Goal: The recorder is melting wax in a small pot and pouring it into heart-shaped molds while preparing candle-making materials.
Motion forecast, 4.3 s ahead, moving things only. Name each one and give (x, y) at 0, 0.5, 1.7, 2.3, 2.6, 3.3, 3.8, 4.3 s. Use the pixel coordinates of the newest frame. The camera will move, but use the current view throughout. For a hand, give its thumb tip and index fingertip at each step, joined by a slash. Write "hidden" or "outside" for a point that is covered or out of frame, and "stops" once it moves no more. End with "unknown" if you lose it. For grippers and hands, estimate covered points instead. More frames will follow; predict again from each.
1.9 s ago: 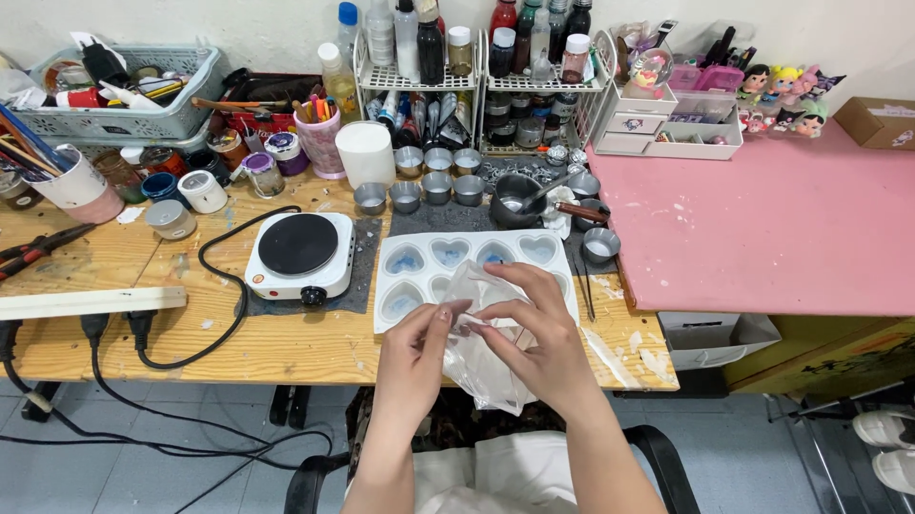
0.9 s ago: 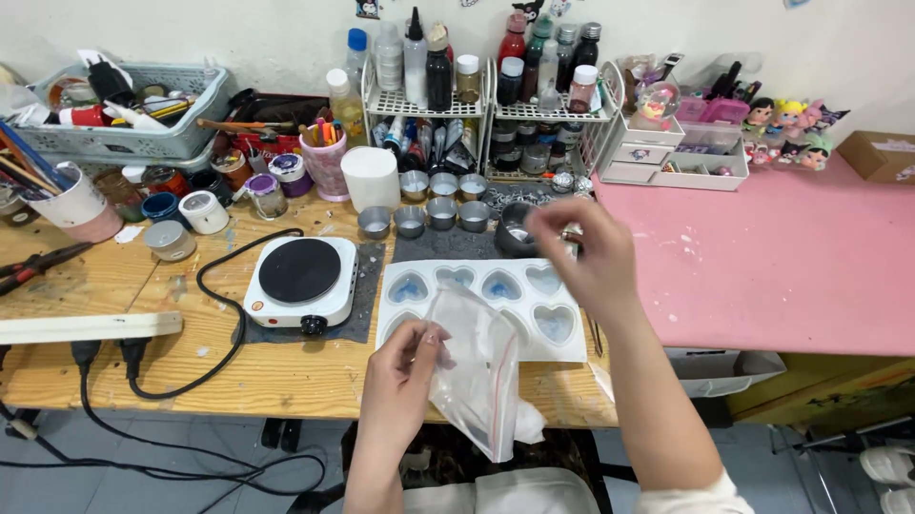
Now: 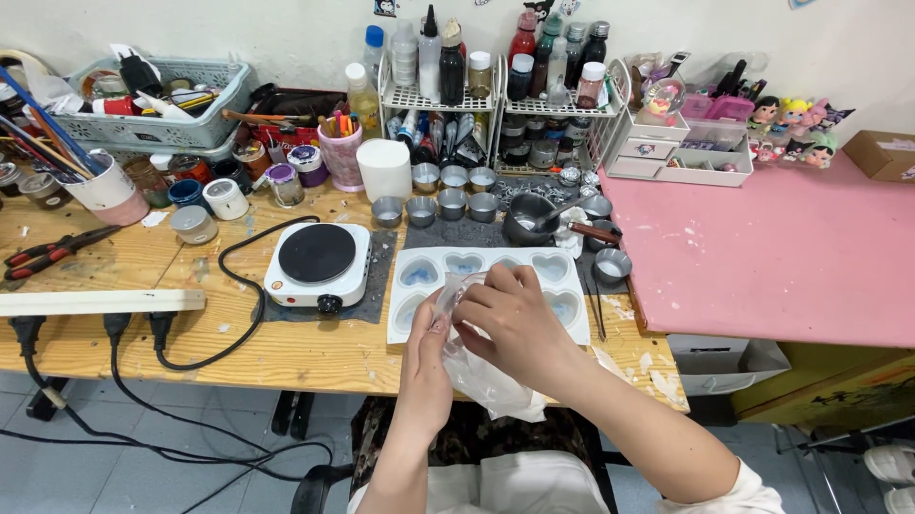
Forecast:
clear zip bag of white wax flakes: (483, 364) (488, 365) (479, 333) (535, 309) (539, 212) (495, 162) (492, 174) (510, 154)
left hand: (437, 319)/(455, 289) (441, 316)/(459, 290) (436, 300)/(447, 297) (412, 332)/(435, 332) (440, 321)/(475, 286) (459, 185)/(426, 169) (463, 178)/(430, 159) (483, 148)/(453, 126)
right hand: (465, 333)/(462, 320) (470, 336)/(464, 310) (552, 211)/(552, 208) (557, 246)/(521, 250) (619, 126)/(565, 152) (483, 232)/(470, 226) (568, 271)/(556, 246) (681, 295)/(669, 259)

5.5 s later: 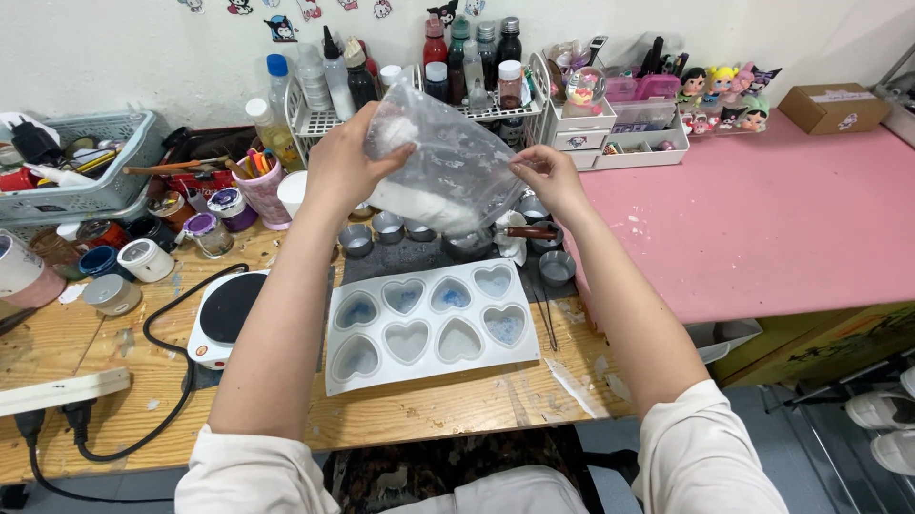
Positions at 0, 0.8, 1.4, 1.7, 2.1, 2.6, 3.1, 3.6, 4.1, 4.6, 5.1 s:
clear zip bag of white wax flakes: (440, 164) (438, 163) (393, 184) (366, 190) (358, 188) (352, 203) (341, 156) (357, 186) (374, 198) (410, 278) (423, 292)
left hand: (415, 152)/(389, 115) (410, 151)/(384, 118) (352, 201)/(325, 186) (327, 227)/(304, 217) (319, 240)/(313, 228) (311, 247)/(314, 229) (311, 230)/(334, 208) (342, 257)/(369, 231) (346, 278)/(383, 248) (369, 305)/(380, 290) (389, 309)/(386, 312)
right hand: (513, 168)/(513, 164) (512, 157)/(513, 152) (458, 119)/(456, 109) (392, 101)/(393, 95) (385, 53)/outside (401, 179)/(377, 193) (406, 135)/(390, 126) (410, 121)/(386, 111) (425, 189)/(388, 173) (467, 217)/(443, 224) (465, 301)/(461, 297)

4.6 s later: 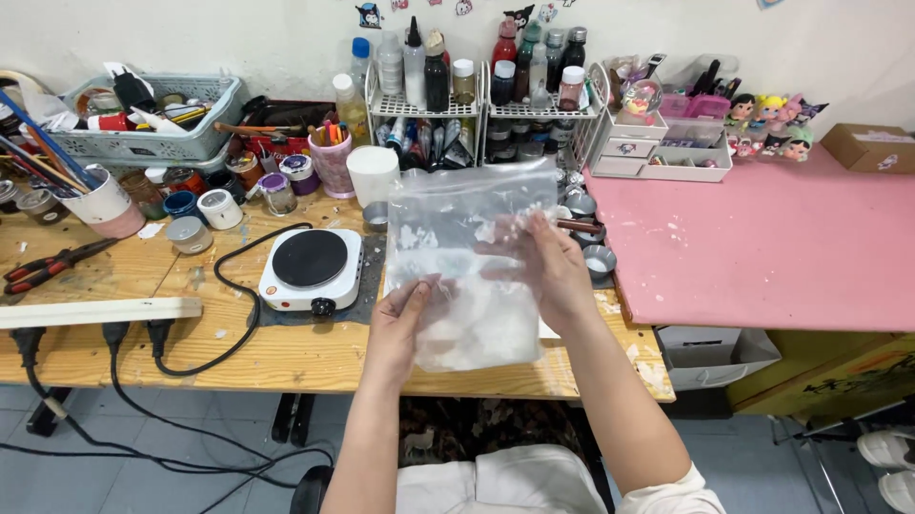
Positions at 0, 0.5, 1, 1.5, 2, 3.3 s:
clear zip bag of white wax flakes: (469, 268) (472, 285) (471, 296) (482, 293) (479, 309) (657, 204)
left hand: (425, 290)/(434, 278) (438, 298)/(434, 300) (450, 308)/(435, 288) (438, 313)/(417, 278) (433, 334)/(441, 306) (493, 245)/(486, 239)
right hand: (537, 218)/(510, 221) (511, 299)/(507, 295) (523, 281)/(511, 279) (526, 284)/(524, 259) (512, 345)/(519, 302) (620, 224)/(637, 206)

